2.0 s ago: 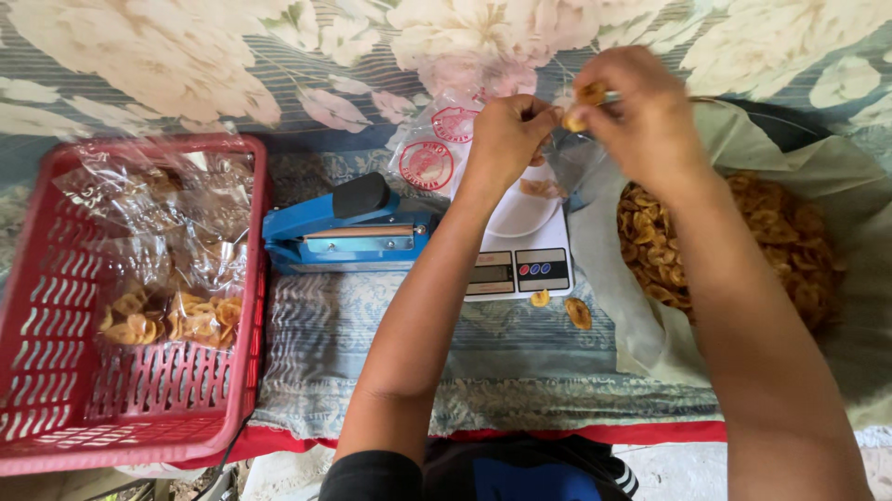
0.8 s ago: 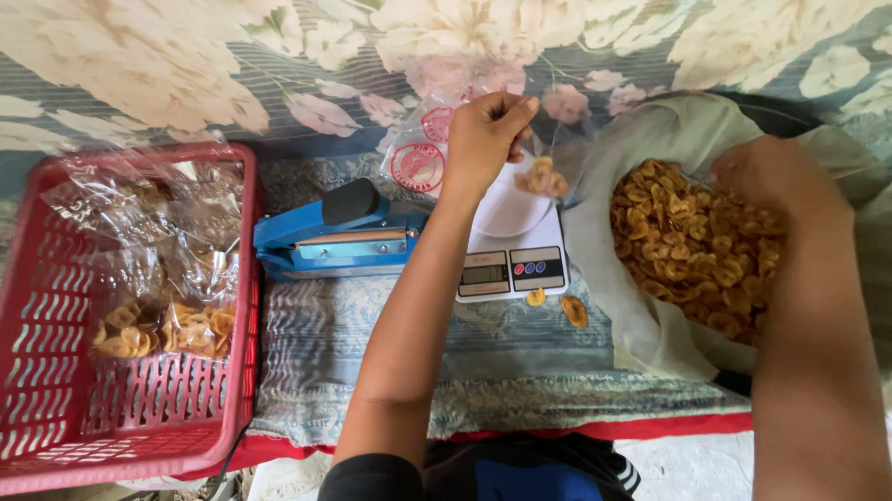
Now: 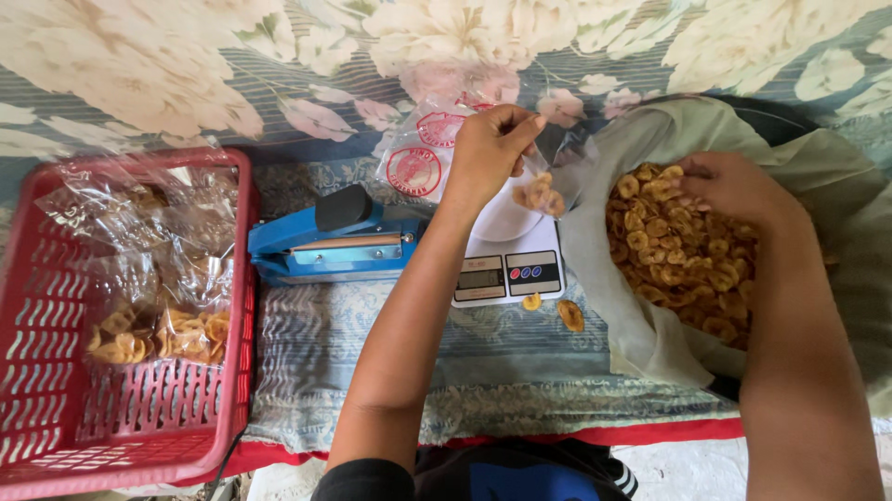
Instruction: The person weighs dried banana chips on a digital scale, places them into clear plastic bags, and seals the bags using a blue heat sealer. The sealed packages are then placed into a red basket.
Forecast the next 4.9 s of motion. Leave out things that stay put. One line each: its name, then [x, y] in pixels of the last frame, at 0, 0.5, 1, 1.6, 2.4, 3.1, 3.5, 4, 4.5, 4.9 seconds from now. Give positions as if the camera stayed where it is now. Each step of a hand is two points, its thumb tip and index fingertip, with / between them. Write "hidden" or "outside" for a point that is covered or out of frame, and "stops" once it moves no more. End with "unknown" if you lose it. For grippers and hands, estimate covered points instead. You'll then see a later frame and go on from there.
small handful of banana chips: [672, 178] [668, 181] [632, 188] [544, 155] hidden hidden hidden hidden hidden hidden
small handful of banana chips: hidden hidden hidden hidden hidden [668, 205] [671, 196] [674, 185] [593, 138] [540, 131]
right hand: [679, 183]/[675, 177] [688, 175]/[678, 171] [634, 189]/[638, 180] [553, 157]/[563, 140] [669, 208]/[665, 200] [677, 204]/[668, 181] [645, 221]/[650, 190] [676, 183]/[672, 179] [590, 143]/[589, 112] [545, 140]/[534, 101]

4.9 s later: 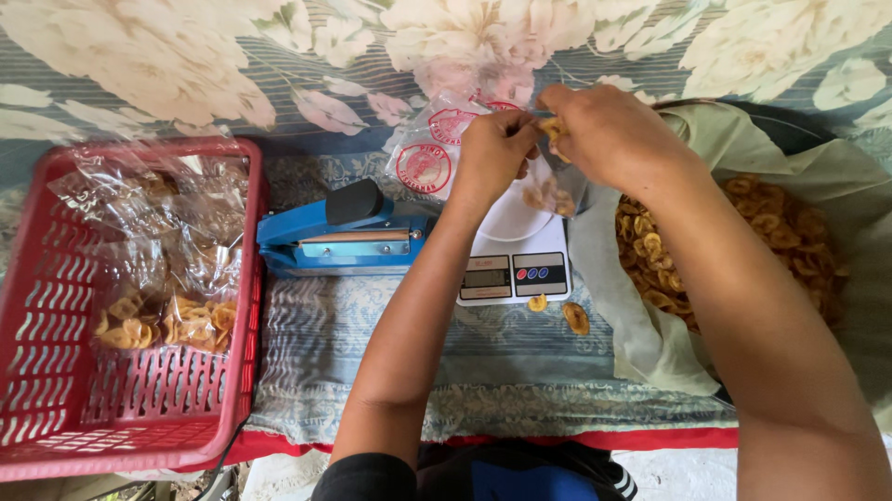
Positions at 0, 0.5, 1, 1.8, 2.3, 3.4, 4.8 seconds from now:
clear plastic bag of banana chips: [549, 181] [552, 180] [554, 161] stops
small handful of banana chips: hidden hidden hidden hidden [681, 168] [568, 137] hidden
right hand: [558, 141]/[549, 102] [592, 182]/[581, 161] [673, 153]/[674, 144] [641, 194]/[660, 172] [686, 162]/[686, 157] [580, 141]/[577, 123] [689, 210]/[686, 193]

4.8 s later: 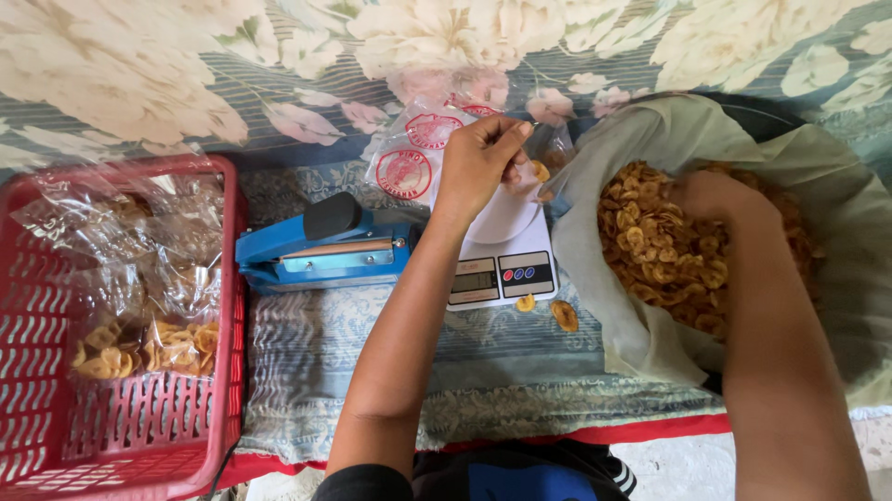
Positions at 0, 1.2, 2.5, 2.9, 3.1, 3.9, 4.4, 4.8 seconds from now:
clear plastic bag of banana chips: [538, 164] [541, 170] [534, 167] [538, 165] [538, 165] [536, 173] [517, 172] [506, 169]
small handful of banana chips: hidden hidden [670, 192] [664, 183] [667, 175] [608, 121] hidden hidden
left hand: [526, 128]/[528, 139] [524, 132]/[528, 141] [520, 130]/[524, 139] [519, 130]/[524, 136] [518, 129]/[521, 137] [520, 131]/[522, 139] [495, 129]/[498, 136] [498, 121]/[499, 124]
right hand: [669, 204]/[665, 188] [682, 186]/[679, 176] [671, 202]/[667, 185] [658, 198]/[667, 178] [666, 190]/[669, 174] [618, 131]/[620, 99] [540, 178]/[540, 153] [550, 135]/[546, 132]

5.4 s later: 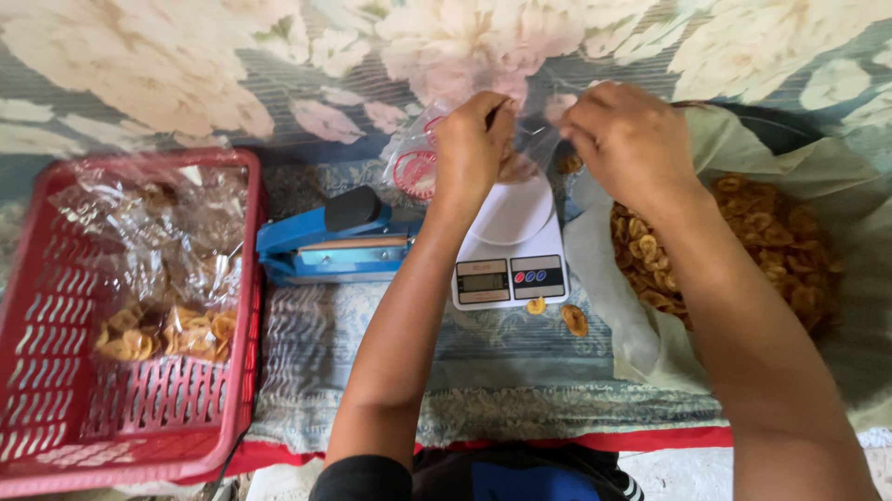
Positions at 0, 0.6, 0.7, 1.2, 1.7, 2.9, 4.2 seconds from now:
left hand: [510, 105]/[513, 105] [521, 117]/[522, 124] [524, 125]/[527, 131] [525, 129]/[528, 132] [525, 131]/[528, 134] [526, 131]/[529, 135] [522, 125]/[525, 128]
right hand: [565, 131]/[570, 125] [687, 193]/[692, 185] [672, 194]/[683, 180] [667, 196]/[677, 181] [684, 190]/[679, 170] [665, 206]/[659, 183] [557, 144]/[545, 114]

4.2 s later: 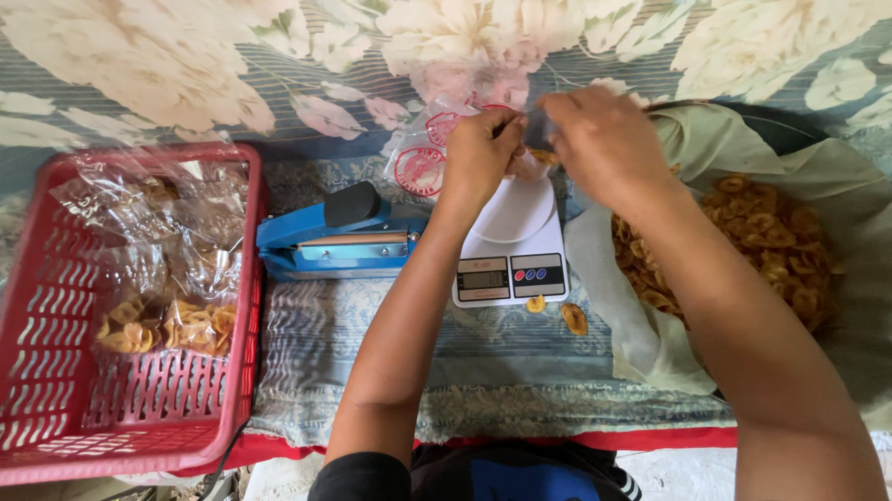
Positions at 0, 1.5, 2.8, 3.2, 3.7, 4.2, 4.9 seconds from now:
clear plastic bag of banana chips: [527, 156] [505, 180] [505, 178] [505, 178] [505, 178] [503, 178] [512, 167]
left hand: [521, 121]/[525, 124] [506, 216]/[498, 207] [508, 252]/[486, 183] [510, 247]/[493, 180] [498, 239]/[480, 181] [503, 212]/[490, 196] [501, 146]/[499, 149]
right hand: [556, 141]/[544, 110] [541, 227]/[532, 222] [723, 199]/[706, 189] [645, 243]/[650, 209] [683, 209]/[667, 186] [570, 219]/[572, 202] [534, 155]/[528, 141]

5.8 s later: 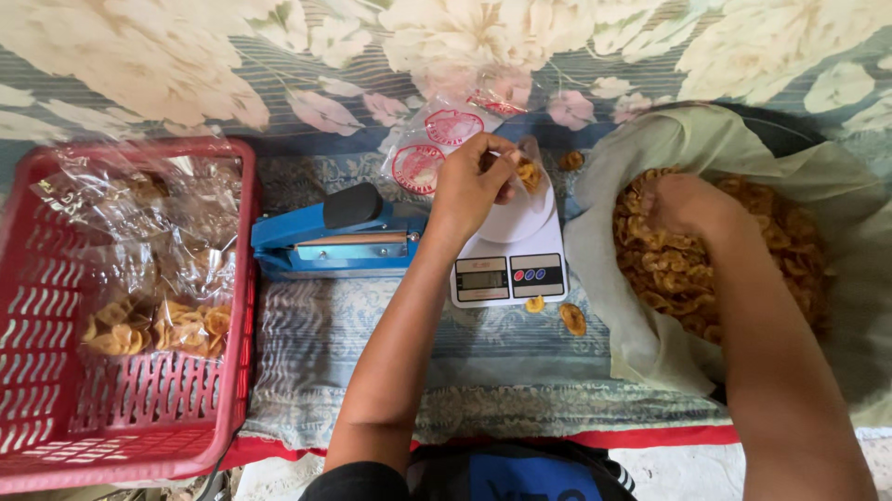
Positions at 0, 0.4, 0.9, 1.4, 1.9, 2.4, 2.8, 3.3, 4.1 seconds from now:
clear plastic bag of banana chips: [524, 170] [524, 169] [523, 176] [513, 176] [506, 174] [507, 185] [508, 187] [508, 187] [535, 165]
left hand: [515, 156]/[513, 158] [512, 153]/[511, 157] [508, 150]/[509, 158] [502, 145]/[503, 148] [502, 187]/[496, 176] [494, 205]/[483, 188] [496, 214]/[480, 175] [494, 229]/[471, 180] [501, 144]/[492, 137]
right hand: [653, 233]/[654, 216] [660, 219]/[655, 193] [536, 171]/[532, 135] [525, 174]/[531, 158] [542, 182]/[539, 159] [550, 211]/[556, 166] [593, 202]/[602, 173] [586, 208]/[591, 185] [577, 154]/[581, 153]

